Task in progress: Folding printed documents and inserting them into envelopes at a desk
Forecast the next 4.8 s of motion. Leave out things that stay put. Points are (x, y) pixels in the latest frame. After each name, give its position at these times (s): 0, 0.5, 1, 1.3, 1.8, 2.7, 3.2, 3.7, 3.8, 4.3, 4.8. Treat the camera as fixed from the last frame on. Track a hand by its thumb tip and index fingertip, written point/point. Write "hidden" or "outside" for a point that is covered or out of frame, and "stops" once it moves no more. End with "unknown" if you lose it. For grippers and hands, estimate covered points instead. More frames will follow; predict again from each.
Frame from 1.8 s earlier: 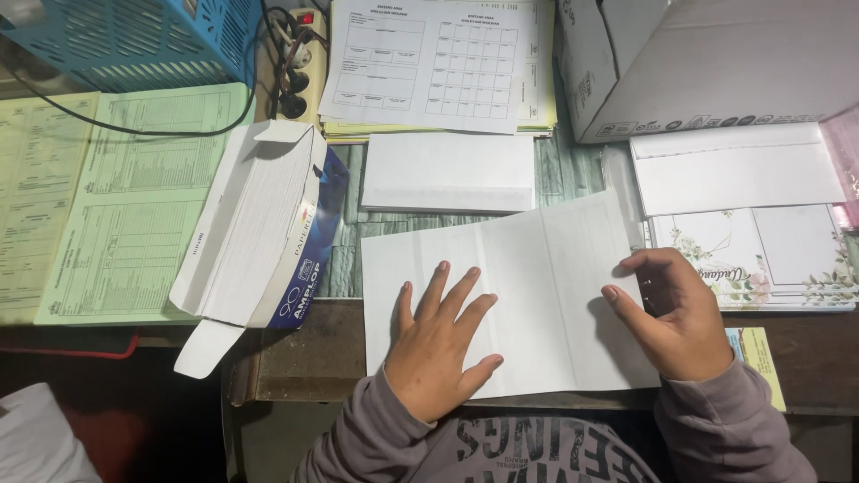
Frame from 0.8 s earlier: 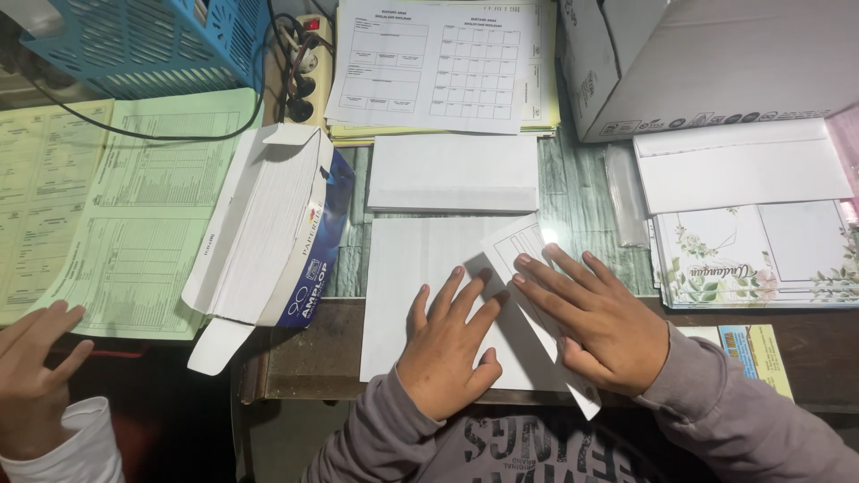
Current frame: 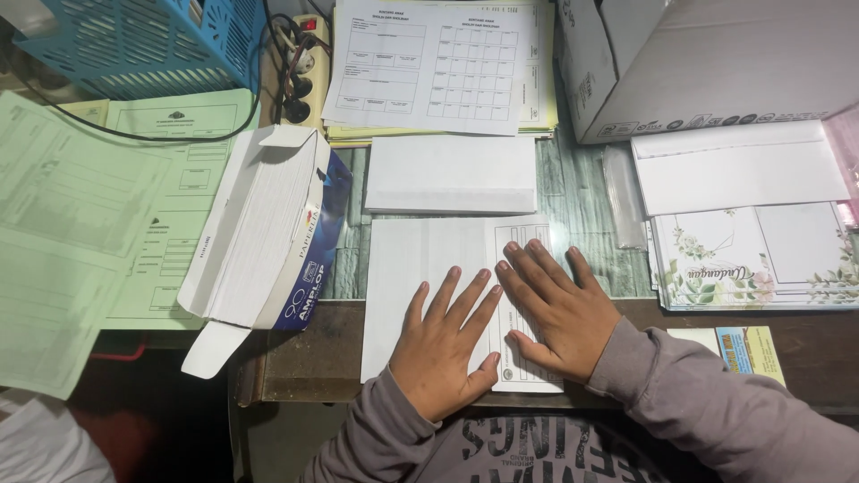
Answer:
white printed form sheet: (464, 303) (464, 305) (463, 303) (465, 304) (461, 301) (461, 302) (464, 303) (465, 303) (465, 302) (515, 307) (530, 303)
left hand: (499, 354)/(497, 288) (506, 358)/(497, 288) (515, 361)/(496, 284) (514, 363)/(494, 285) (518, 375)/(493, 283) (519, 377)/(494, 283) (521, 378)/(493, 283) (524, 379)/(498, 286) (524, 382)/(498, 287) (490, 463)/(470, 425) (531, 369)/(540, 310)
right hand: (507, 337)/(498, 266) (547, 308)/(533, 238) (586, 427)/(532, 355) (567, 309)/(542, 241) (604, 436)/(551, 372) (578, 345)/(546, 309) (559, 331)/(567, 266) (539, 325)/(572, 245) (543, 323)/(573, 242) (595, 312)/(601, 315) (625, 292)/(612, 300)

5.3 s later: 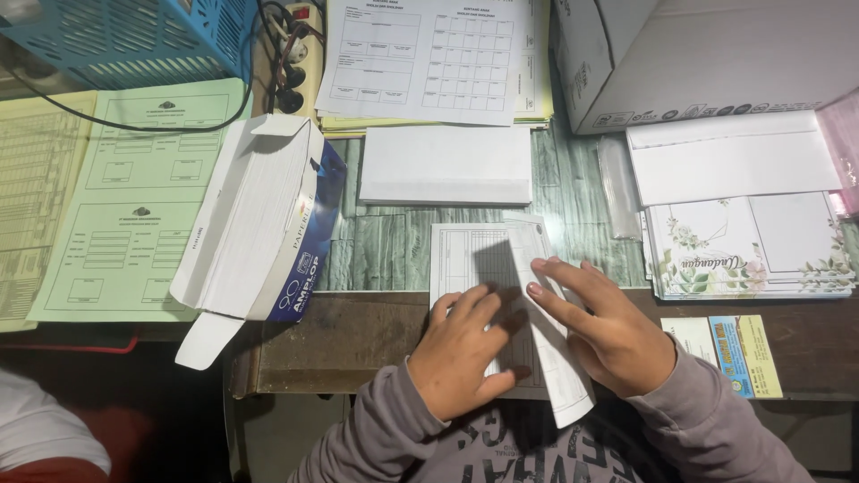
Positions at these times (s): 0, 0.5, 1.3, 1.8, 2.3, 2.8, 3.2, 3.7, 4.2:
white printed form sheet: (507, 309) (491, 307) (493, 306) (494, 304) (563, 297) (497, 317) (502, 311) (505, 306) (504, 299)
left hand: (515, 372)/(508, 327) (470, 330)/(482, 270) (516, 399)/(495, 279) (518, 391)/(497, 275) (458, 342)/(430, 266) (462, 298)/(439, 253) (443, 292)/(458, 260) (479, 312)/(506, 281) (485, 309)/(492, 302)
right hand: (570, 317)/(532, 290) (525, 351)/(507, 297) (532, 334)/(534, 245) (538, 326)/(570, 243) (577, 319)/(581, 283) (562, 312)/(528, 305) (539, 335)/(519, 298) (532, 323)/(518, 285) (533, 322)/(529, 282)

